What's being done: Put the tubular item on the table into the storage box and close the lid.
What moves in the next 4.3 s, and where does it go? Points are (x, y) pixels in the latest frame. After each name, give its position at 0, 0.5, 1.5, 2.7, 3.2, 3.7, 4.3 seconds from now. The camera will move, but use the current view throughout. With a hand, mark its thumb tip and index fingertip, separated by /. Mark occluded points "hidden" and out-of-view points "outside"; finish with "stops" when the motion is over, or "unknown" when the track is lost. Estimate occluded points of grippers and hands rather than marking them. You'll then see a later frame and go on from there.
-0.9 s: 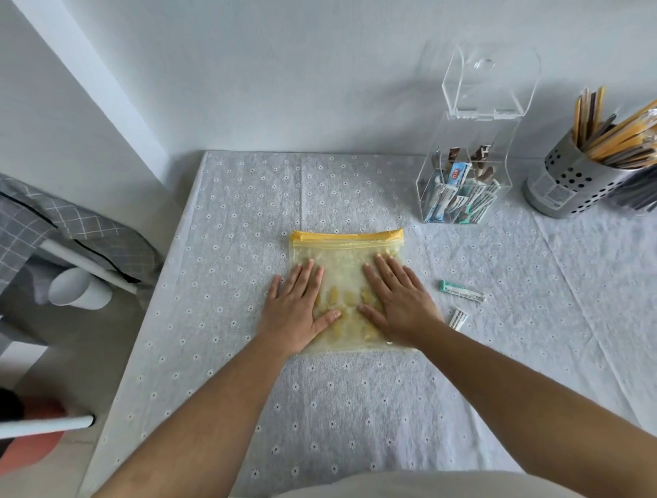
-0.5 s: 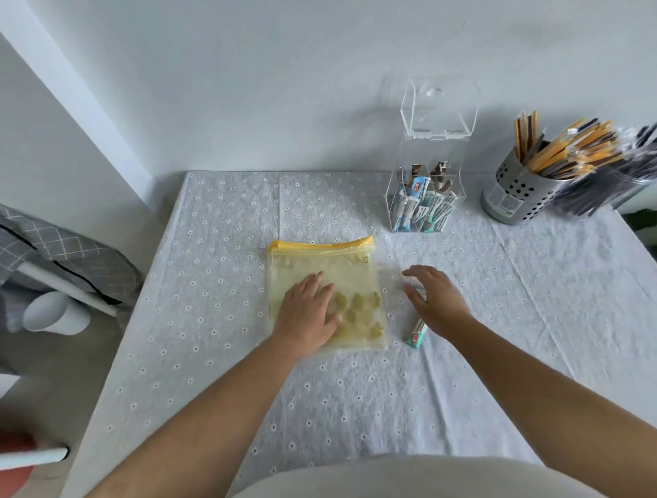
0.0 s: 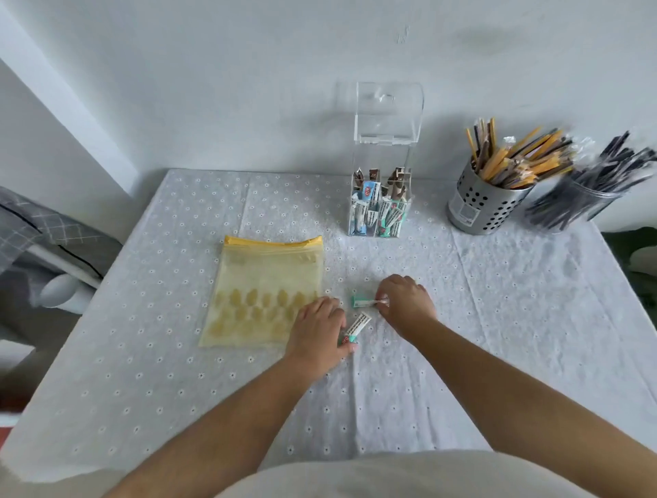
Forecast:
green and white stick sachet: (370, 301) (419, 262) hidden hidden hidden hidden hidden
green and white stick sachet: (357, 328) (390, 289) (389, 156) hidden hidden hidden hidden
clear acrylic box lid: (388, 113) (388, 113) (388, 113) (388, 113) (389, 111) (395, 111) (387, 163)
left hand: (357, 340)/(344, 320) (370, 296)/(365, 288) (385, 169)/(385, 161) (394, 177)/(399, 169) (371, 122)/(357, 105) (361, 94)/(364, 98) (360, 195)/(355, 184)
right hand: (375, 300)/(377, 297) (414, 262)/(419, 255) (401, 195)/(395, 195) (425, 180)/(416, 179) (426, 105)/(419, 118) (440, 98)/(433, 112) (412, 179)/(420, 180)

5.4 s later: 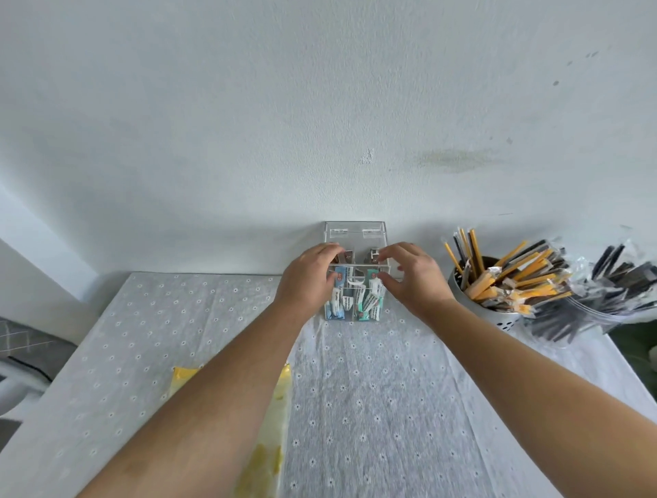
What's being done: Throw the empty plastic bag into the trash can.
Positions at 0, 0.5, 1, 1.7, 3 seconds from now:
yellow zip plastic bag: (257, 452) (257, 452) outside outside hidden
left hand: (333, 271)/(343, 244) (319, 290)/(318, 255) (202, 465)/(189, 415) outside/(177, 446) outside
right hand: (381, 272)/(379, 257) (374, 275)/(374, 268) (277, 474)/(281, 444) (258, 480)/(295, 438) outside

